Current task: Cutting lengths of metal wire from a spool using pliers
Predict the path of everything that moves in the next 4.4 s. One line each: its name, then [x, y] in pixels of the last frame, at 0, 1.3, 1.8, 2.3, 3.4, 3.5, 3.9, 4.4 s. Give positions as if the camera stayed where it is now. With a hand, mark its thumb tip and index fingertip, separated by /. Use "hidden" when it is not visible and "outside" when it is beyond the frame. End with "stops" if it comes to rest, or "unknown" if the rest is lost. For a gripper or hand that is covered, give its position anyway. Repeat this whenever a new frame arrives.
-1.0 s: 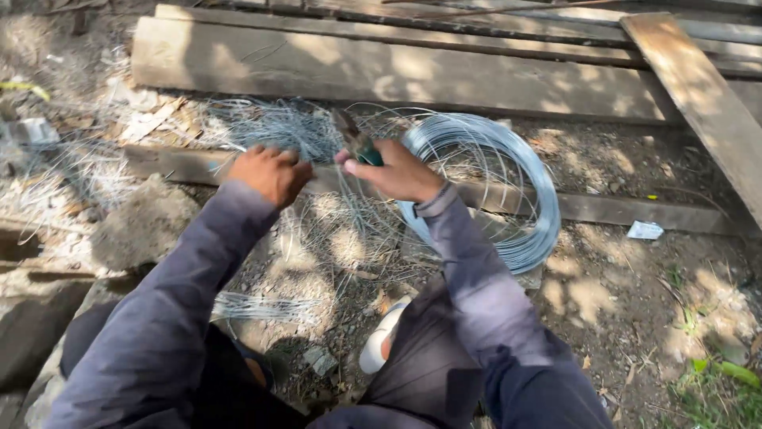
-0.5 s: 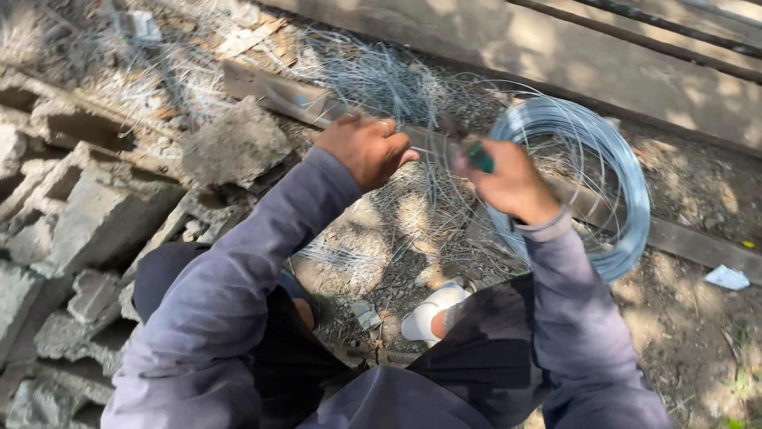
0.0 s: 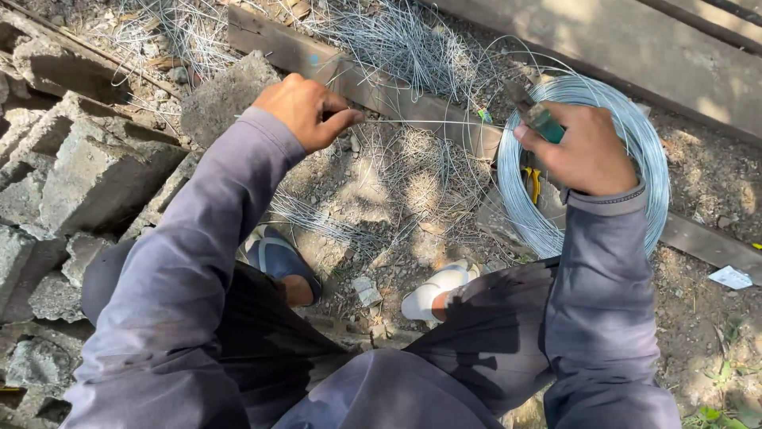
green-handled cutting pliers: [535, 113] hidden hidden [526, 84] [663, 55] [666, 57] [676, 49] [703, 52]
strand of metal wire: [423, 122] [384, 60] [285, 131] [438, 84] [453, 71] [446, 69] [450, 69] [461, 62]
left hand: [354, 115]/[343, 121] [356, 71]/[355, 61] [384, 72]/[379, 87] [388, 89]/[377, 128] [365, 93]/[385, 132] [359, 87]/[380, 125] [361, 125]/[379, 125] [364, 101]/[351, 146]

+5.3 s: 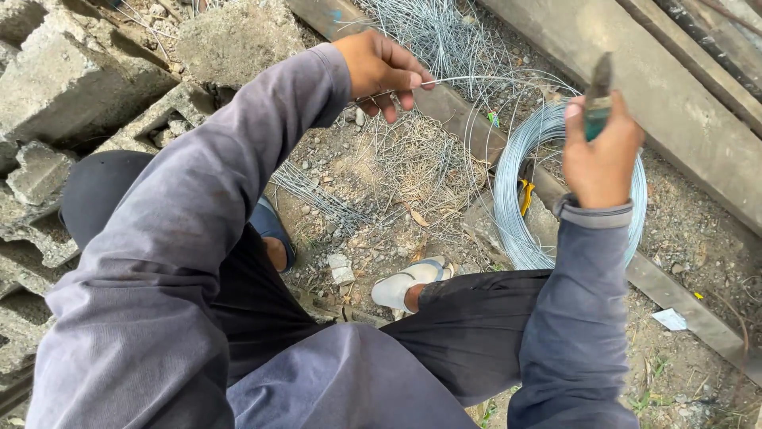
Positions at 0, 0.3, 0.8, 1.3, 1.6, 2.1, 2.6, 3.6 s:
green-handled cutting pliers: [598, 100] [530, 127] [432, 152] [442, 143] [446, 137] [443, 137] [442, 137] [474, 119]
strand of metal wire: [486, 77] [461, 84] [461, 83] [472, 95] [474, 105] [470, 106] [467, 108] [445, 90]
left hand: [414, 85]/[430, 88] [406, 90]/[414, 94] [413, 87]/[421, 91] [414, 99]/[425, 103] [419, 106]/[437, 105] [417, 108]/[432, 110] [419, 110]/[431, 113] [416, 33]/[435, 81]
right hand: [572, 105]/[575, 106] [516, 128]/[543, 78] [413, 178]/[403, 152] [424, 166]/[423, 145] [428, 159]/[431, 134] [428, 159]/[429, 135] [423, 160]/[418, 135] [449, 141]/[448, 137]

